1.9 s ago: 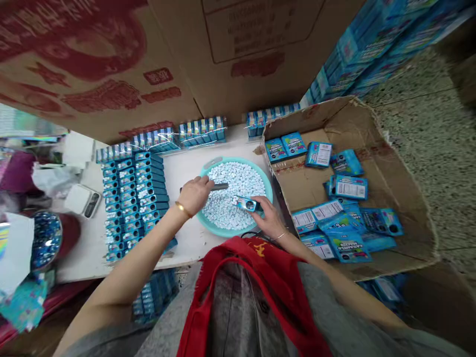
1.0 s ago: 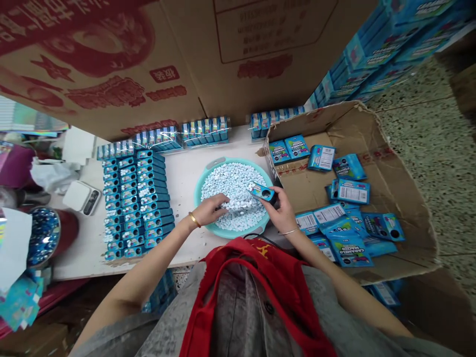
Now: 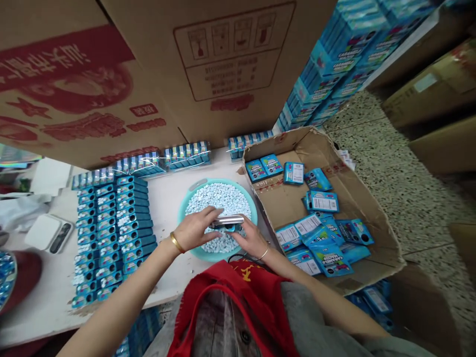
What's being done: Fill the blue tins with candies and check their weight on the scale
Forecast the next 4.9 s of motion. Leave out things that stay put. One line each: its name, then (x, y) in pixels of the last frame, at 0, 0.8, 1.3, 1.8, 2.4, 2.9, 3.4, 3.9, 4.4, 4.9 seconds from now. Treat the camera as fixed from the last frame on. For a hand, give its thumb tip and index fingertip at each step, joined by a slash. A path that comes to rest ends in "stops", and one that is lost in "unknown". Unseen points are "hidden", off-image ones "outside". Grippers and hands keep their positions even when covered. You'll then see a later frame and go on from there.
metal scoop: (230, 219) (145, 179) (194, 203) (221, 213) (208, 223) (220, 218) (200, 211) (217, 228) (216, 222) (210, 210)
blue candy tin: (228, 227) (144, 185) (148, 183) stops
blue candy tin: (256, 170) (250, 173) (253, 172) (279, 178) (253, 201) (232, 219) (234, 217) (236, 210) (236, 214) (235, 217)
left hand: (219, 234)/(222, 215) (141, 186)/(140, 180) (185, 211)/(190, 207) (215, 223)/(223, 215) (196, 233)/(202, 223) (205, 228)/(216, 215) (191, 217)/(196, 215) (215, 234)/(221, 226) (203, 231)/(210, 225) (198, 221)/(204, 216)
right hand: (229, 232)/(226, 220) (253, 179)/(244, 169) (253, 181)/(245, 167) (279, 176)/(275, 166) unknown

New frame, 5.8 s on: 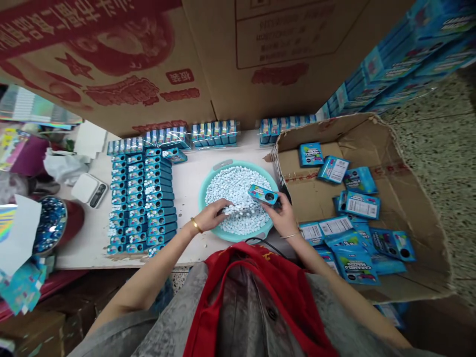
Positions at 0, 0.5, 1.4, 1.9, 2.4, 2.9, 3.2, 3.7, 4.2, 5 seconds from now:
metal scoop: (238, 209) (246, 202) (242, 207) (243, 203) (253, 191) (183, 152) (172, 150) (222, 193) (242, 200) (234, 200)
blue candy tin: (264, 195) (253, 203) (264, 191) (251, 199) (245, 202) (187, 163) (175, 160) stops
blue candy tin: (311, 154) (311, 154) (311, 154) (311, 154) (311, 154) (311, 154) (302, 149) (316, 150) (293, 169) (258, 199)
left hand: (229, 215)/(233, 208) (231, 208)/(240, 200) (238, 216)/(245, 210) (230, 209)/(236, 205) (241, 210)/(249, 189) (184, 163)/(181, 156) (172, 158)/(169, 152) (213, 200)/(218, 196) (242, 208)/(244, 204) (225, 207)/(228, 200)
right hand: (263, 204)/(269, 195) (259, 210)/(255, 201) (263, 200)/(270, 192) (261, 208)/(259, 199) (255, 208)/(253, 198) (313, 154)/(318, 147) (304, 159)/(297, 139) (314, 150)/(318, 137) unknown

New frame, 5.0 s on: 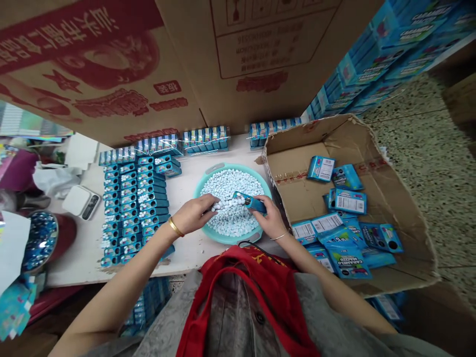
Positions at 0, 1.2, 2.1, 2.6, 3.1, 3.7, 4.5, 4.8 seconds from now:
metal scoop: (226, 204) (235, 205) (240, 203) (229, 200) (236, 210) (240, 204) (238, 212) (234, 215)
blue candy tin: (250, 202) hidden (245, 202) (252, 193) (255, 193) (246, 200) (254, 189) (252, 193)
left hand: (217, 212)/(220, 205) (231, 213)/(238, 206) (226, 208)/(236, 201) (225, 207)/(231, 203) (226, 218)/(230, 210) (230, 209)/(231, 210) (232, 220)/(241, 213) (229, 222)/(232, 213)

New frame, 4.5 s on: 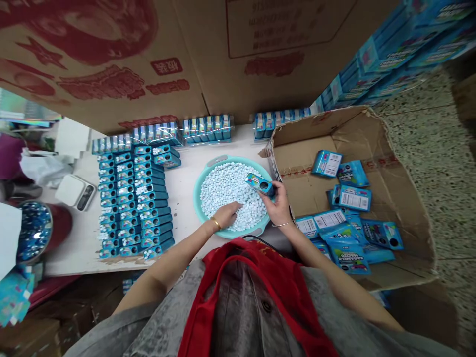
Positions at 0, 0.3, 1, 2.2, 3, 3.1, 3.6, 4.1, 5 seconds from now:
metal scoop: (240, 206) (237, 210) (244, 201) (163, 157) (235, 199) (240, 194) (246, 191) (239, 202) (226, 184)
blue candy tin: (261, 184) (259, 188) (253, 198) (171, 159) (169, 167) stops
blue candy tin: (327, 164) (327, 164) (327, 164) (309, 149) (282, 242) (277, 235) (276, 205) (251, 201) (260, 198)
left hand: (233, 215)/(242, 208) (232, 217)/(235, 208) (232, 205)/(235, 201) (168, 163)/(160, 157) (237, 207)/(237, 203) (241, 201)/(242, 196) (239, 198)/(239, 191) (226, 209)/(229, 203) (222, 193)/(227, 187)

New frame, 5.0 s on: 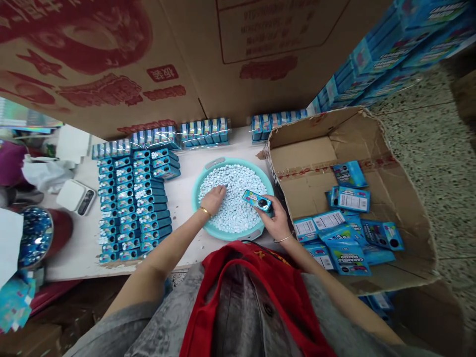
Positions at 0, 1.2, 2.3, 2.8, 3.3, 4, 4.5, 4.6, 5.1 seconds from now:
metal scoop: (224, 187) (243, 202) (233, 208) (243, 204) (232, 196) (232, 207) (245, 202) (241, 204) (233, 184)
blue candy tin: (257, 201) (248, 200) (254, 195) (245, 201) (254, 190) (251, 194) (247, 202) (244, 201) (242, 192)
left hand: (220, 197)/(225, 190) (228, 206)/(234, 204) (224, 216)/(228, 208) (228, 209)/(232, 207) (228, 202)/(233, 198) (223, 216)/(227, 208) (229, 209)/(237, 199) (229, 210)/(234, 202) (227, 199)/(225, 191)
right hand: (259, 210)/(261, 198) (255, 209)/(249, 196) (259, 202)/(258, 191) (254, 209)/(247, 197) (258, 197)/(260, 187) (257, 201)/(255, 190) (250, 208)/(244, 196) (250, 207)/(246, 197) (280, 193)/(284, 180)

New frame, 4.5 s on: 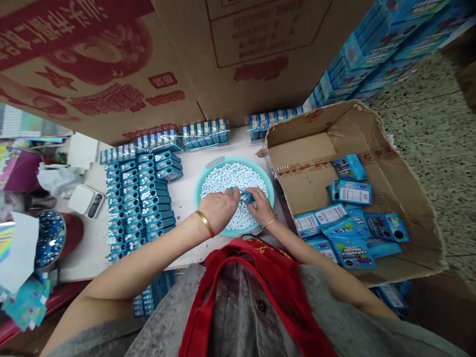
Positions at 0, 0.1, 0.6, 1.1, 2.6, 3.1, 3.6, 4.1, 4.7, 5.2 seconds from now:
metal scoop: (242, 195) (238, 197) (230, 179) (169, 175) (232, 193) (238, 200) (224, 185) (230, 196) (231, 192) (233, 198)
blue candy tin: (245, 196) (242, 195) (237, 185) (172, 181) (170, 175) stops
blue candy tin: (354, 193) (354, 193) (354, 193) (334, 182) (258, 197) (246, 201) (253, 194) (256, 189) (248, 196) (252, 186)
left hand: (227, 202)/(235, 193) (227, 203)/(232, 196) (225, 193)/(223, 186) (170, 185)/(167, 179) (225, 199)/(227, 192) (224, 206)/(227, 206) (220, 191)/(223, 190) (220, 204)/(222, 198) (219, 196)/(221, 197) (234, 202)/(238, 198)
right hand: (249, 202)/(243, 192) (249, 202)/(244, 192) (276, 186)/(280, 174) (322, 194)/(339, 179) (258, 206)/(263, 195) (251, 207)/(245, 196) (257, 203)/(256, 192) (258, 198)/(260, 188) (255, 203)/(249, 192) (257, 194)/(258, 184)

